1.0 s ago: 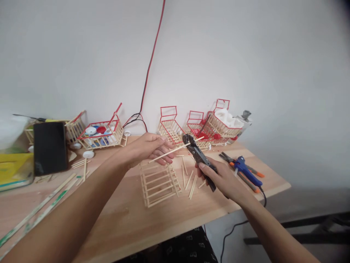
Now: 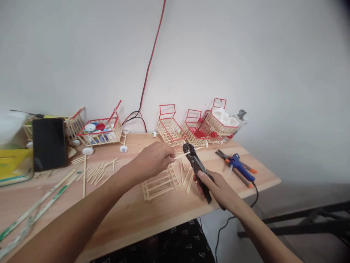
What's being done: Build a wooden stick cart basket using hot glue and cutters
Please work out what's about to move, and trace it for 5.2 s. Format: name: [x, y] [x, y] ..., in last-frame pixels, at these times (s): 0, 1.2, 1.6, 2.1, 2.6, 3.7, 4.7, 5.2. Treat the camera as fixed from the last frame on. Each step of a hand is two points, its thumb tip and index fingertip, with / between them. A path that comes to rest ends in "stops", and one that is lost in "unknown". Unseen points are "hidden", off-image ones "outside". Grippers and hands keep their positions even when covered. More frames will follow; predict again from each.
black cutters: [197, 167] [198, 165] [196, 166] [195, 168] [195, 168] [192, 169] [192, 138] [188, 142]
left hand: [173, 159]/[169, 168] [174, 160]/[169, 169] [177, 163]/[174, 171] [175, 164]/[173, 171] [175, 164]/[174, 171] [173, 165]/[170, 171] [159, 163]/[147, 175] [152, 162]/[144, 179]
right hand: [197, 171]/[195, 183] [197, 171]/[202, 184] [197, 173]/[200, 190] [194, 174]/[201, 189] [194, 175]/[201, 190] [191, 175]/[201, 192] [193, 140]/[183, 149] [189, 147]/[180, 156]

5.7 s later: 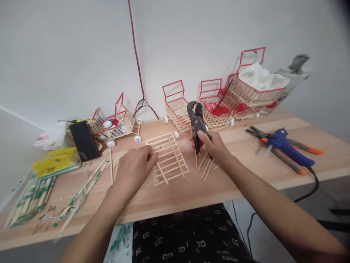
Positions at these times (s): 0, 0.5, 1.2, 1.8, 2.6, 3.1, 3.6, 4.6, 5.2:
black cutters: [198, 124] [196, 125] [196, 124] [197, 124] [197, 121] [210, 113] [208, 132] [209, 152] [209, 152]
wooden stick: hidden hidden hidden [172, 192] [187, 205] [181, 224] [186, 197] [142, 136] [146, 137]
left hand: [155, 153]/[149, 163] [154, 156]/[149, 166] [152, 155]/[147, 164] [155, 158]/[154, 152] [181, 220]/[187, 218] [160, 212]/[173, 208] [171, 182]/[182, 179] [147, 135]/[153, 135] [149, 137]/[156, 140]
right hand: [198, 131]/[192, 141] [196, 132]/[191, 142] [197, 131]/[190, 141] [197, 131]/[191, 141] [198, 130]/[191, 140] [208, 121]/[201, 131] [206, 140]/[215, 131] [179, 184]/[181, 151] [181, 179]/[181, 154]

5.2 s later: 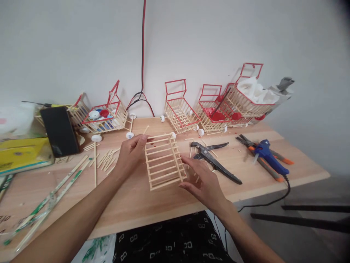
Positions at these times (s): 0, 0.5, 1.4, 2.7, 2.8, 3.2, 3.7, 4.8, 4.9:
right hand: [179, 184]/[181, 158] [180, 183]/[182, 158] [180, 181]/[182, 156] [196, 176]/[189, 153] [193, 184]/[189, 155] [184, 190]/[177, 168] [179, 175]/[169, 154] [175, 169]/[164, 147] [174, 169]/[164, 147]

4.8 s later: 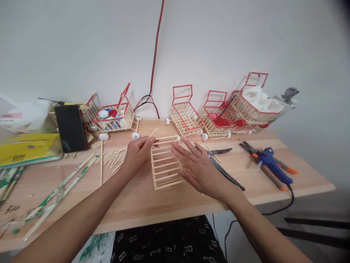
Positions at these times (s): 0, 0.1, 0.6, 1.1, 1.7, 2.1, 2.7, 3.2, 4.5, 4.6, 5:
wooden stick: [150, 137] [150, 137] [145, 135] [134, 129] [136, 132] [139, 131] [138, 131] [145, 138] [130, 121] [129, 120] [134, 121]
left hand: [154, 138]/[159, 143] [154, 138]/[159, 143] [148, 135]/[155, 137] [137, 130]/[145, 130] [139, 131]/[148, 133] [141, 132]/[150, 134] [141, 131]/[149, 134] [151, 138]/[155, 137] unknown
right hand: [180, 170]/[170, 149] [179, 170]/[170, 148] [190, 162]/[185, 138] [238, 159]/[222, 165] [182, 169]/[177, 146] [182, 169]/[176, 147] [179, 174]/[175, 150] [179, 173]/[175, 149] [239, 163]/[231, 169] [245, 162]/[238, 162] [278, 166]/[281, 162]

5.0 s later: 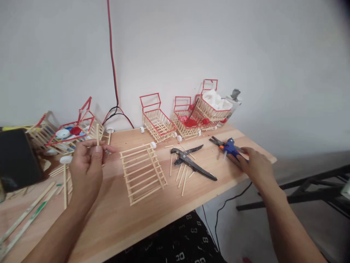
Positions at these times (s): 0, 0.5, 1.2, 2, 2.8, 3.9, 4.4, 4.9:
wooden stick: [98, 139] [95, 139] [112, 169] [113, 178] stops
blue hot glue gun: [232, 149] [217, 148] [179, 145] [162, 150] [162, 151] [161, 152] [163, 151] [161, 153]
left hand: [104, 146]/[102, 145] [100, 144]/[99, 145] [120, 157]/[120, 164] [123, 163]/[123, 170] stops

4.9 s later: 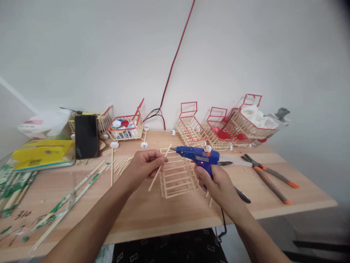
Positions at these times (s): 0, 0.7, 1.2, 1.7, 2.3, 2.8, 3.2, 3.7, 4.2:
wooden stick: [160, 167] [159, 162] [161, 156] stops
blue hot glue gun: [200, 156] [207, 162] [199, 183] [196, 183] [196, 182] [196, 181] [196, 181] [198, 183] [213, 175]
left hand: [169, 158]/[166, 164] [165, 152]/[162, 157] [168, 148]/[164, 151] stops
right hand: [197, 167]/[194, 170] [203, 172]/[197, 178] [198, 193]/[199, 203] [196, 192]/[191, 196] [195, 191]/[201, 205] [195, 191]/[195, 201] [195, 192]/[191, 196] [198, 194]/[193, 197] [210, 189]/[201, 182]

